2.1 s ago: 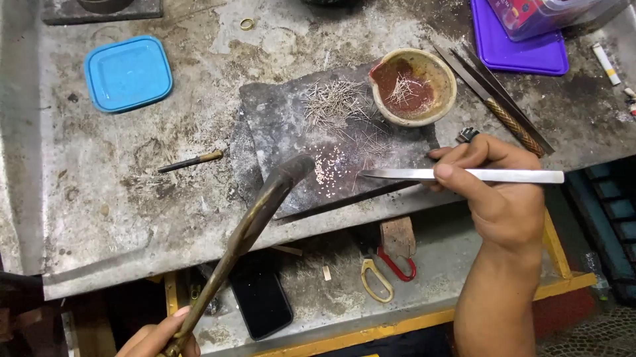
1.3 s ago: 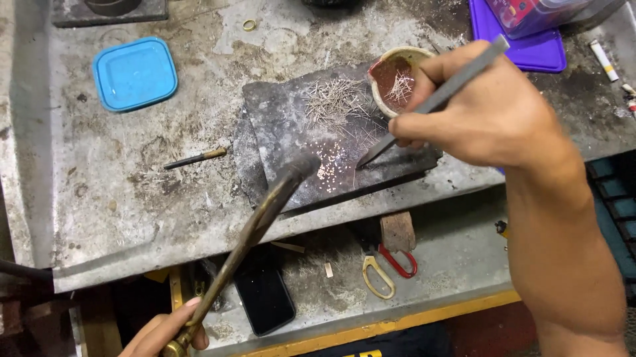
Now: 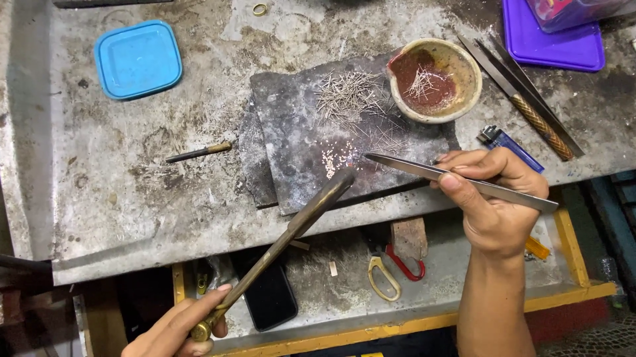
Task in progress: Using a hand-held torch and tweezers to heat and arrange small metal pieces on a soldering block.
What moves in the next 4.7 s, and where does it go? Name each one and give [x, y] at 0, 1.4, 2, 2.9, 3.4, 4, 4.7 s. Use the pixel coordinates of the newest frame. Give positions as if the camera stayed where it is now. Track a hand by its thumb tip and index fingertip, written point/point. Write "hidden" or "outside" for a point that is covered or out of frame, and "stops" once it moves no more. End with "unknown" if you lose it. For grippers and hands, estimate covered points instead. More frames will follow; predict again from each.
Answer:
brass gas torch: [282, 244] [249, 234] [244, 231] [279, 238] [298, 244] [295, 245] [299, 240]
steel tweezers: [461, 180] [519, 134] [487, 173] [493, 206] [491, 219] [470, 193] [467, 193]
left hand: [202, 349]/[233, 289] [203, 338]/[204, 288] [204, 337]/[203, 287] [213, 339]/[225, 287] [230, 344]/[245, 282] [227, 343]/[238, 285] [221, 341]/[245, 282]
right hand: [445, 175]/[464, 178] [502, 121]/[524, 129] [466, 162]/[490, 176] [438, 179]/[474, 197] [472, 214]/[496, 213] [453, 181]/[473, 193] [450, 183]/[472, 192]

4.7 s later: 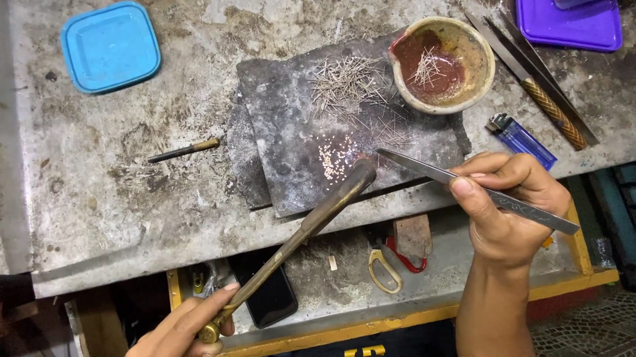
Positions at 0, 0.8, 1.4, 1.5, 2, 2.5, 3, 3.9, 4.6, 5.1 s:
brass gas torch: [297, 240] [282, 238] [262, 240] [264, 240] [268, 244] [296, 249] [293, 240] [293, 239] [272, 241] [250, 245]
steel tweezers: [478, 189] [512, 172] [501, 169] [500, 168] [494, 97] [486, 177] [471, 180] [470, 181] [533, 138] [519, 192]
left hand: [218, 348]/[241, 286] [218, 353]/[225, 285] outside/[208, 291] outside/[211, 291] outside/[212, 296] outside/[235, 293] [211, 353]/[238, 288] [213, 352]/[238, 292] outside/[216, 294] outside/[204, 296]
right hand: [459, 179]/[483, 189] [501, 156]/[520, 173] [473, 161]/[505, 168] [472, 159]/[504, 166] [427, 118]/[459, 127] [465, 167]/[489, 174] [451, 169]/[475, 177] [449, 170]/[475, 178] [525, 116]/[544, 135] [481, 200]/[518, 186]

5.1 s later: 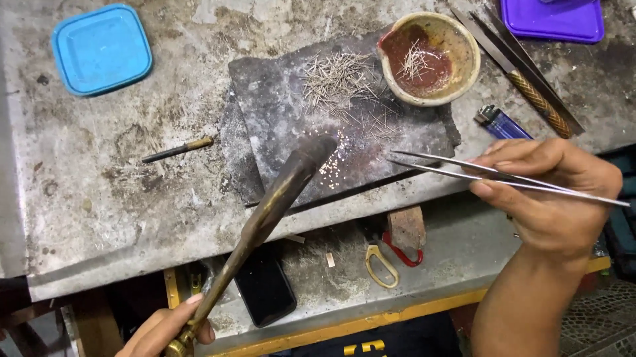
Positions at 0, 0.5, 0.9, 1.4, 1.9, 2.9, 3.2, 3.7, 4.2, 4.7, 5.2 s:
brass gas torch: [246, 243] [261, 241] [290, 237] [288, 234] [289, 229] [294, 227] [287, 227] [245, 241] [253, 239] [291, 227] [304, 226]
steel tweezers: [507, 179] [514, 128] [507, 173] [487, 186] [463, 167] [465, 169] [474, 166] [504, 161] [482, 199] [509, 200] [492, 206]
left hand: [204, 356]/[201, 294] outside/[211, 296] [214, 356]/[233, 287] outside/[231, 286] [215, 339]/[237, 283] [213, 326]/[239, 277] [227, 351]/[231, 281] outside/[199, 293] outside/[202, 291] [209, 337]/[235, 284] [220, 333]/[245, 282]
right hand: [471, 189]/[505, 173] [464, 160]/[493, 140] [491, 171]/[508, 167] [481, 183]/[503, 181] [449, 154]/[468, 165] [449, 158]/[468, 165] [464, 154]/[485, 163] [469, 162]/[516, 155] [433, 179]/[469, 189] [497, 189]/[523, 198] [480, 203]/[505, 203]

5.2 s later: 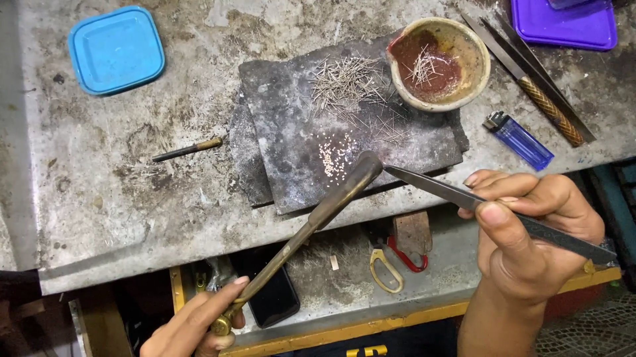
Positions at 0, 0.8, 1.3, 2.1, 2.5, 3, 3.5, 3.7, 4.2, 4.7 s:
brass gas torch: [309, 227] [296, 231] [296, 231] [294, 230] [289, 232] [292, 232] [300, 224] [300, 222] [301, 220] [286, 230]
steel tweezers: [499, 212] [490, 171] [478, 163] [479, 163] [480, 163] [479, 164] [470, 166] [465, 168] [462, 170] [477, 165]
left hand: [224, 331]/[249, 281] [235, 346]/[237, 281] [229, 347]/[237, 283] [226, 343]/[236, 280] [209, 353]/[232, 289] [217, 349]/[234, 285] [210, 313]/[241, 276] [210, 314]/[241, 273] [216, 313]/[241, 273] [209, 349]/[231, 284]
right hand: [487, 208]/[513, 209] [480, 163]/[503, 174] [460, 150]/[482, 159] [464, 151]/[485, 160] [467, 152]/[489, 163] [465, 151]/[487, 161] [454, 154]/[474, 162] [445, 158]/[469, 165] [440, 159]/[462, 164] [462, 153]/[481, 161]

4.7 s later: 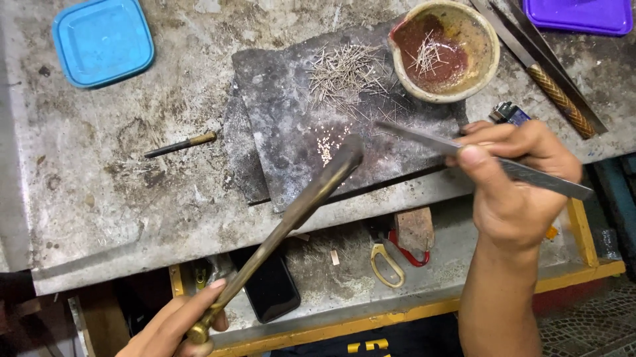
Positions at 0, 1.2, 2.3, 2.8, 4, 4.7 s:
brass gas torch: [284, 226] [236, 237] [246, 236] [256, 231] [288, 221] [291, 214]
steel tweezers: [484, 159] [514, 188] [516, 185] [493, 188] [468, 168] [463, 168]
left hand: [206, 348]/[228, 282] [194, 355]/[191, 290] [183, 345]/[198, 291] [186, 341]/[201, 291] [191, 328]/[228, 282] [203, 322]/[226, 270]
right hand: [468, 146]/[489, 155] [478, 176]/[515, 176] [474, 166]/[513, 174] [450, 157]/[479, 176] [450, 152]/[468, 161] [445, 151]/[463, 160]

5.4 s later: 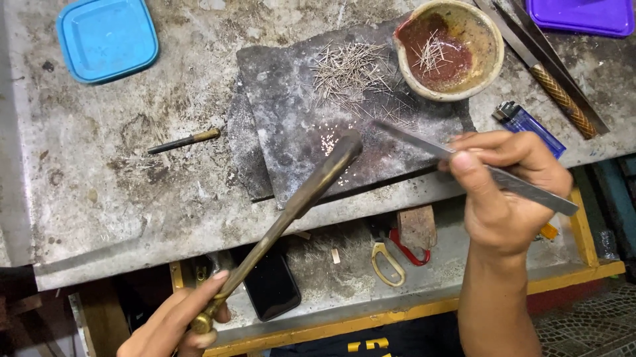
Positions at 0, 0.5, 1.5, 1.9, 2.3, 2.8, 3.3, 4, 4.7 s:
brass gas torch: [286, 217] [237, 225] [232, 226] [228, 226] [230, 227] [233, 228] [229, 229] [229, 229] [223, 234]
steel tweezers: [475, 166] [539, 161] [437, 197] [465, 199] [453, 189] [451, 199] [458, 199] [462, 203] [499, 218]
left hand: [202, 332]/[233, 280] [170, 332]/[190, 280] [173, 334]/[188, 281] [169, 337]/[184, 281] [173, 336]/[185, 283] [194, 347]/[186, 281] [169, 334]/[182, 284] [168, 338]/[184, 285] outside/[181, 288]
right hand: [462, 152]/[479, 160] [515, 146]/[554, 146] [404, 184]/[434, 189] [431, 182]/[457, 192] [416, 172]/[444, 180] [414, 186]/[440, 192] [418, 183]/[448, 192] [422, 191]/[453, 195] [455, 203]/[488, 208]

